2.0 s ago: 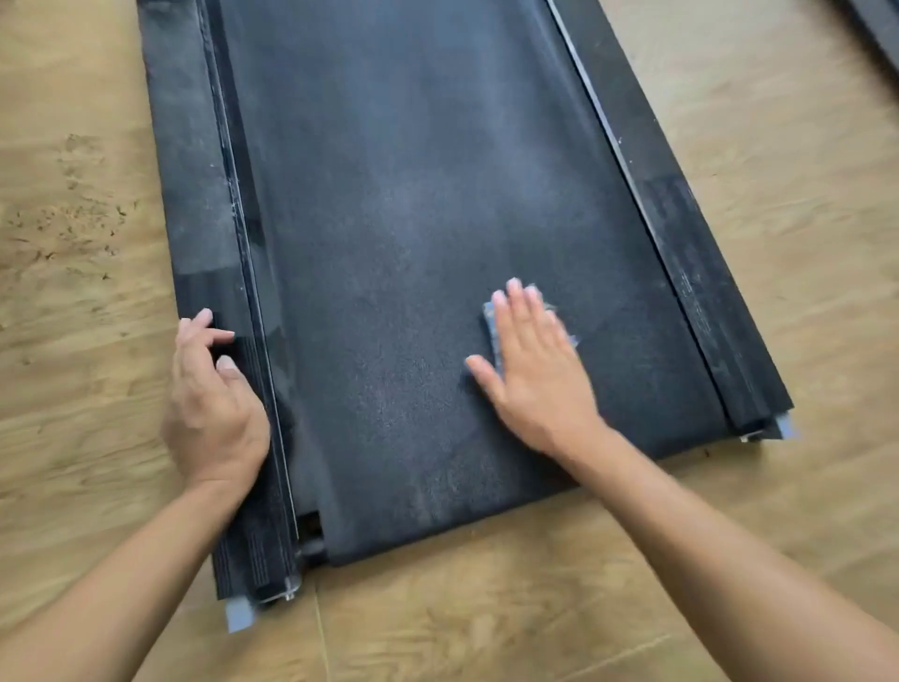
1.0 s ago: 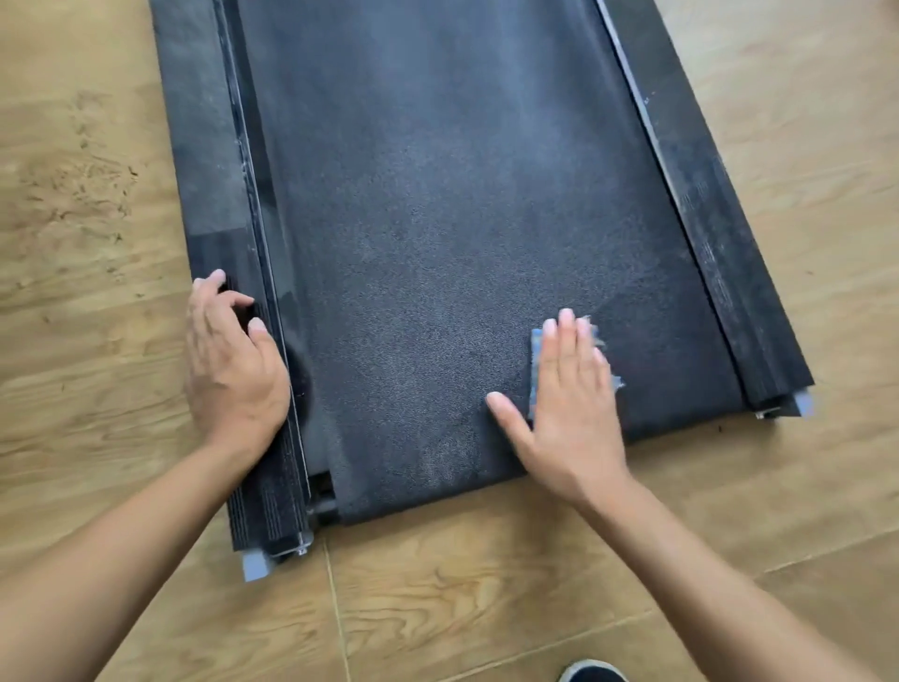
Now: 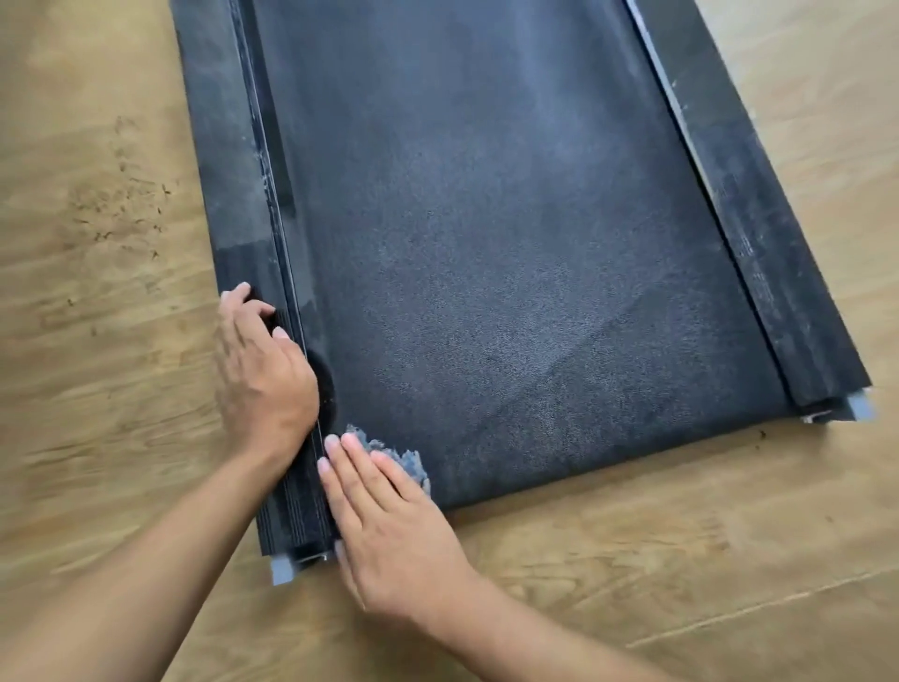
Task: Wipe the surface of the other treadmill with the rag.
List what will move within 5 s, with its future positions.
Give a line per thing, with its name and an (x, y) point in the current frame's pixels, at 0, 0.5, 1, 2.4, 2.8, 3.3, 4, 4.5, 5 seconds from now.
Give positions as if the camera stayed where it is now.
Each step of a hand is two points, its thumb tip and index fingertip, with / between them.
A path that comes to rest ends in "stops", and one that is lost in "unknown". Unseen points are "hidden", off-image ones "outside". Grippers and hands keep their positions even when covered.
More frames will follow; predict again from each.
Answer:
blue rag: (388, 470) (425, 135) (385, 66) outside outside outside outside (255, 19) (272, 32)
left hand: (275, 337)/(269, 314) (254, 108)/(231, 72) outside outside outside outside (246, 179)/(216, 144) (244, 207)/(223, 173) (240, 200)/(218, 164)
right hand: (349, 530)/(340, 452) (396, 156)/(401, 117) (372, 73)/(378, 43) outside outside outside (236, 1)/outside (245, 61)/(240, 22) (255, 74)/(259, 30)

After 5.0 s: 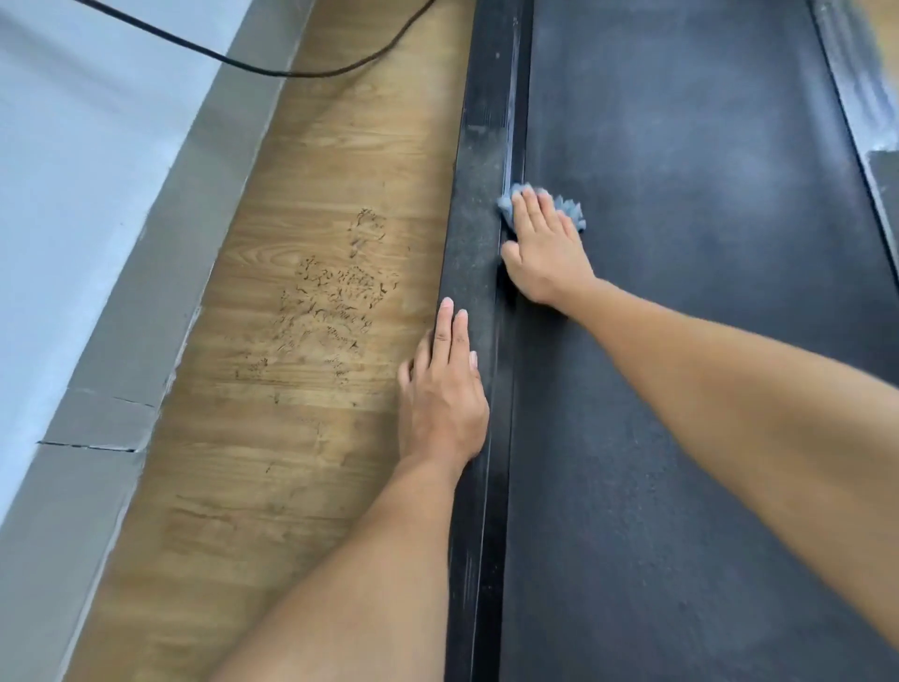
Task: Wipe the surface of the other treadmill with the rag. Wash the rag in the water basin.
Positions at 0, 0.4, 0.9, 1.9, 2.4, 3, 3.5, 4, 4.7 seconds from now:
blue rag: (541, 211) (529, 442) (525, 440) outside outside hidden hidden hidden hidden
left hand: (468, 355)/(457, 312) (455, 362)/(460, 320) (461, 462)/(451, 371) (526, 629)/(587, 530) outside/(586, 667) unknown
right hand: (514, 242)/(525, 201) (518, 523)/(497, 433) (493, 489)/(500, 419) outside outside unknown

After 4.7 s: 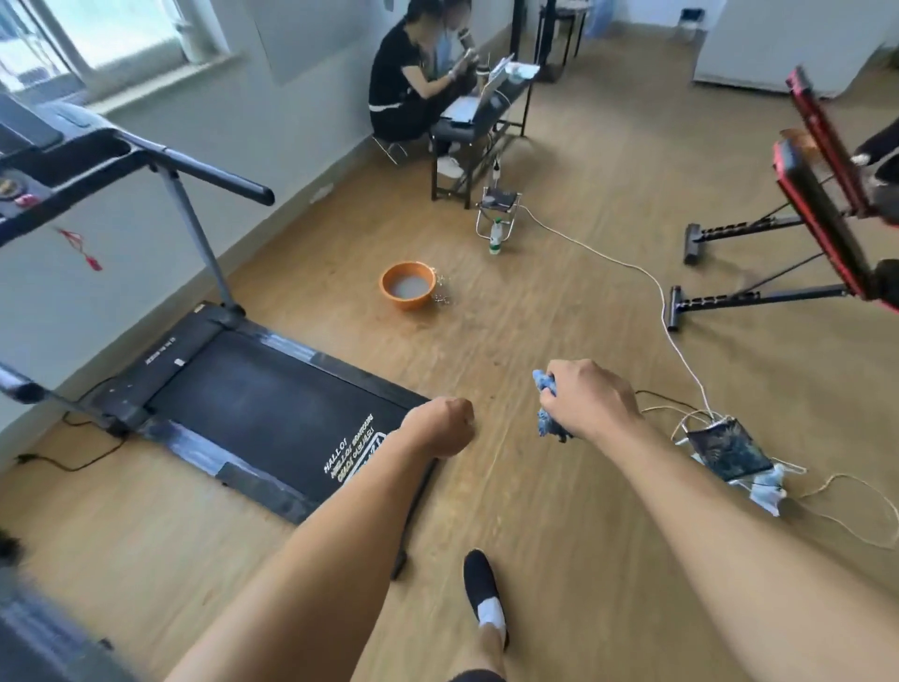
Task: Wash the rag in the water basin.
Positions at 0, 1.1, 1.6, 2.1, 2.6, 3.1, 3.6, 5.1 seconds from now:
blue rag: (548, 404) (450, 167) (414, 253) (409, 282) (406, 288) stops
left hand: (458, 426)/(463, 426) (425, 211)/(411, 211) (404, 258)/(400, 263) (411, 284)/(408, 284) (408, 291)/(403, 290) (405, 292)/(408, 293) stops
right hand: (555, 384)/(561, 385) (452, 164)/(453, 161) (416, 252)/(414, 251) (411, 283)/(408, 283) (412, 289)/(410, 286) (405, 287)/(411, 289) (404, 285)/(405, 286) (402, 292)/(406, 289)

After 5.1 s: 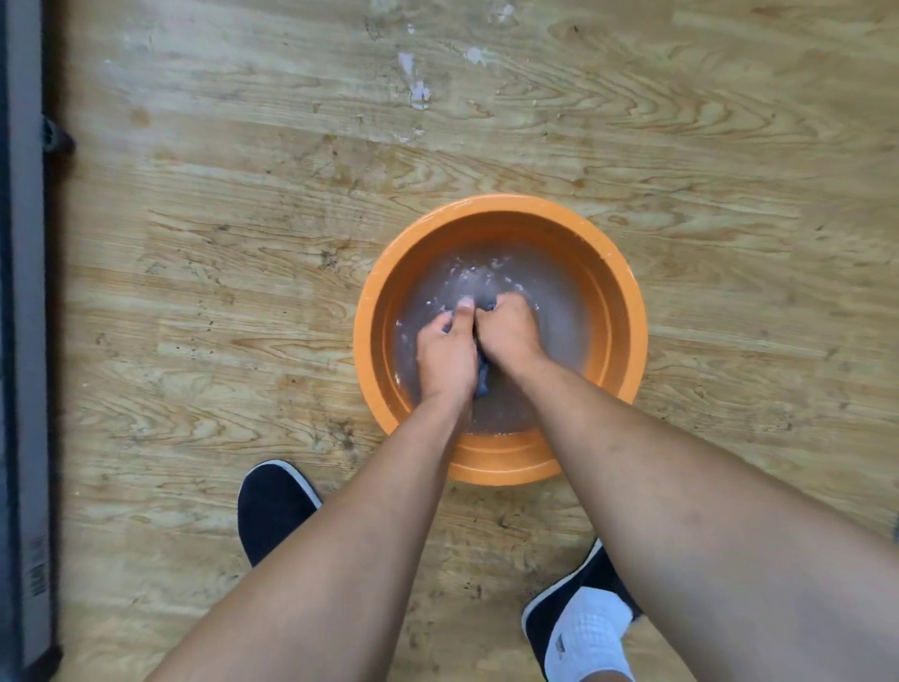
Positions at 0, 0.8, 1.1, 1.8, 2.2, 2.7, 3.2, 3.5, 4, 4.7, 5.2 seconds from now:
blue rag: (480, 352) (465, 329) (483, 335) (513, 358) (541, 375) (517, 383) (486, 394) (462, 403) (494, 368) (460, 588) (475, 399)
left hand: (464, 302)/(475, 335) (470, 311)/(487, 349) (450, 303)/(436, 300) (522, 340)/(509, 354) (477, 413)/(517, 399) (421, 318)/(432, 301) (422, 332)/(535, 365) (402, 327)/(491, 353) (403, 393)/(494, 398) (312, 423)/(381, 417) (434, 338)/(538, 357)
right hand: (471, 310)/(481, 325) (472, 319)/(486, 317) (521, 330)/(509, 302) (523, 338)/(512, 346) (511, 334)/(518, 356) (534, 289)/(536, 327) (540, 337)/(486, 318) (422, 362)/(394, 342) (499, 307)/(465, 317) (510, 490)/(443, 461) (599, 426)/(524, 385)

